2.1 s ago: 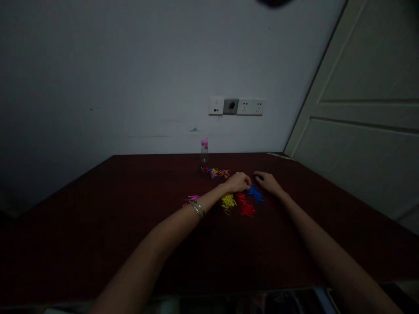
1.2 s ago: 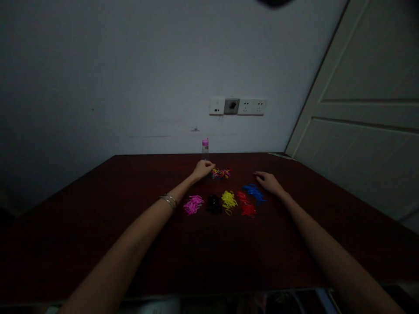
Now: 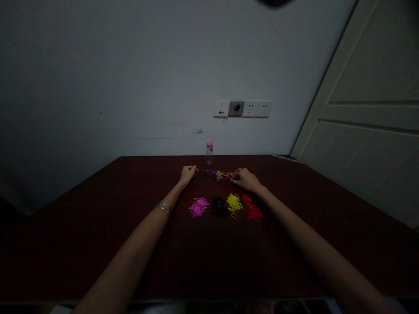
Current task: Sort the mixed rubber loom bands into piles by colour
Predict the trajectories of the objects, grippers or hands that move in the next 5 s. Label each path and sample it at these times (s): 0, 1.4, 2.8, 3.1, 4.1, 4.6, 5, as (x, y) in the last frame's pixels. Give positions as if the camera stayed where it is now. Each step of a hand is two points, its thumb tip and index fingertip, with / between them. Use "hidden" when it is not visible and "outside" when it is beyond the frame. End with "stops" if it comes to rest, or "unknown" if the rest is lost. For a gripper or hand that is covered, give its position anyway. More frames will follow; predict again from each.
dark loom band: (231, 178) (240, 186) hidden hidden hidden hidden hidden
left hand: (196, 166)/(198, 172) (196, 166)/(198, 172) (218, 175)/(218, 175) (222, 182)/(222, 181) (219, 180)/(220, 180) (237, 181)/(239, 181) (255, 187)/(252, 186)
right hand: (231, 181)/(234, 181) (241, 187)/(239, 187) (258, 183)/(255, 180) stops

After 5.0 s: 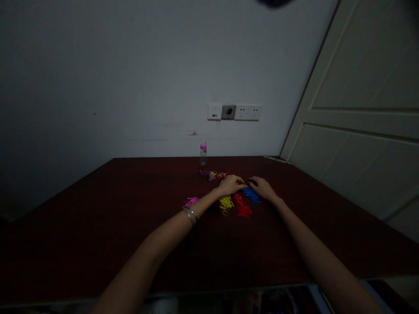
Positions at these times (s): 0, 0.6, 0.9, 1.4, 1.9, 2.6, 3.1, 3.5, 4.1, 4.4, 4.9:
pink loom band: hidden hidden hidden hidden hidden (227, 176) (198, 197) hidden hidden hidden hidden
left hand: (246, 186)/(244, 186) (196, 166)/(197, 173) (198, 168)/(198, 174) (198, 168)/(197, 174) (198, 169)/(197, 174) (197, 169)/(198, 174) (197, 169)/(198, 174) (197, 169)/(198, 174) (198, 171)/(198, 175) (200, 175)/(201, 176) (211, 180)/(210, 181)
right hand: (249, 183)/(247, 179) (250, 183)/(248, 179) (249, 180)/(248, 180) (228, 180)/(227, 178) (227, 178)/(228, 179) (228, 176)/(228, 177) (199, 196)/(199, 197) (206, 186)/(204, 188) (250, 178)/(249, 176) stops

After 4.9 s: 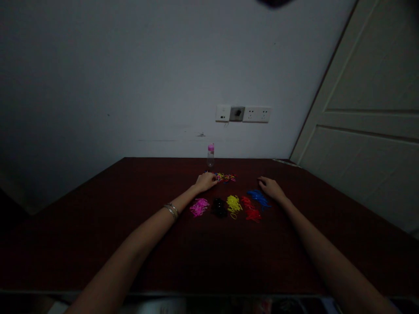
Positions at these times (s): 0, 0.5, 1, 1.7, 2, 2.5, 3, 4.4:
left hand: (218, 182)/(217, 182) (215, 180)/(216, 181) (230, 180)/(230, 181) (226, 179)/(226, 178) (203, 172)/(203, 173) (199, 170)/(199, 172) stops
right hand: (260, 182)/(257, 179) (260, 182)/(257, 179) (260, 182)/(256, 179) (260, 182)/(257, 179) (260, 182)/(257, 179) (260, 183)/(257, 179) (238, 180)/(235, 178) (236, 179)/(230, 175)

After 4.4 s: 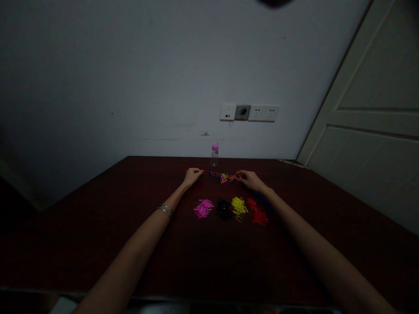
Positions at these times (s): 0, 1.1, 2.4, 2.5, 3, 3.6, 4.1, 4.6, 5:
pink loom band: (238, 178) (208, 200) hidden hidden hidden hidden hidden hidden hidden
pink loom band: hidden hidden hidden hidden hidden hidden (217, 187) (210, 197) (215, 201)
left hand: (203, 171)/(203, 174) (203, 171)/(203, 175) (207, 174)/(207, 175) (212, 175)/(212, 176) (239, 186)/(238, 184) (236, 183)/(236, 185) (217, 188)/(218, 189) (208, 197)/(211, 198) (207, 195)/(209, 194)
right hand: (240, 179)/(235, 176) (210, 202)/(201, 200) (264, 183)/(261, 180) stops

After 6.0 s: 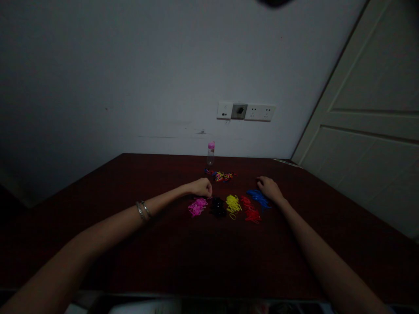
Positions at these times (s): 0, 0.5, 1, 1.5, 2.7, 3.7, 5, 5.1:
red loom band: hidden hidden hidden hidden (236, 175) (245, 193) hidden hidden
left hand: (210, 197)/(211, 198) (204, 192)/(205, 194) (203, 188)/(200, 188) (195, 167)/(196, 173) (194, 168)/(195, 173) (194, 168)/(195, 173) (201, 173)/(201, 174) (206, 176)/(206, 177)
right hand: (259, 182)/(256, 179) (259, 182)/(256, 179) (259, 182)/(256, 179) (259, 182)/(256, 179) (238, 175)/(238, 175) (247, 191)/(247, 192) (255, 182)/(254, 178) (255, 182)/(254, 179)

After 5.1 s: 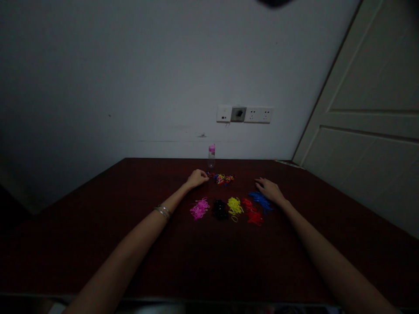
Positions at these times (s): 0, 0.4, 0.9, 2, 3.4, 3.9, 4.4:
red loom band: hidden hidden (216, 183) (246, 199) hidden hidden hidden
left hand: (208, 179)/(207, 180) (220, 185)/(217, 185) (214, 184)/(215, 185) (244, 200)/(246, 201) (202, 173)/(202, 178) (201, 171)/(202, 178) (200, 169)/(202, 178)
right hand: (257, 184)/(255, 180) (257, 184)/(255, 181) (257, 184)/(255, 180) (258, 181)/(257, 181) (247, 175)/(243, 173) (237, 177)/(234, 172) (238, 177)/(234, 170)

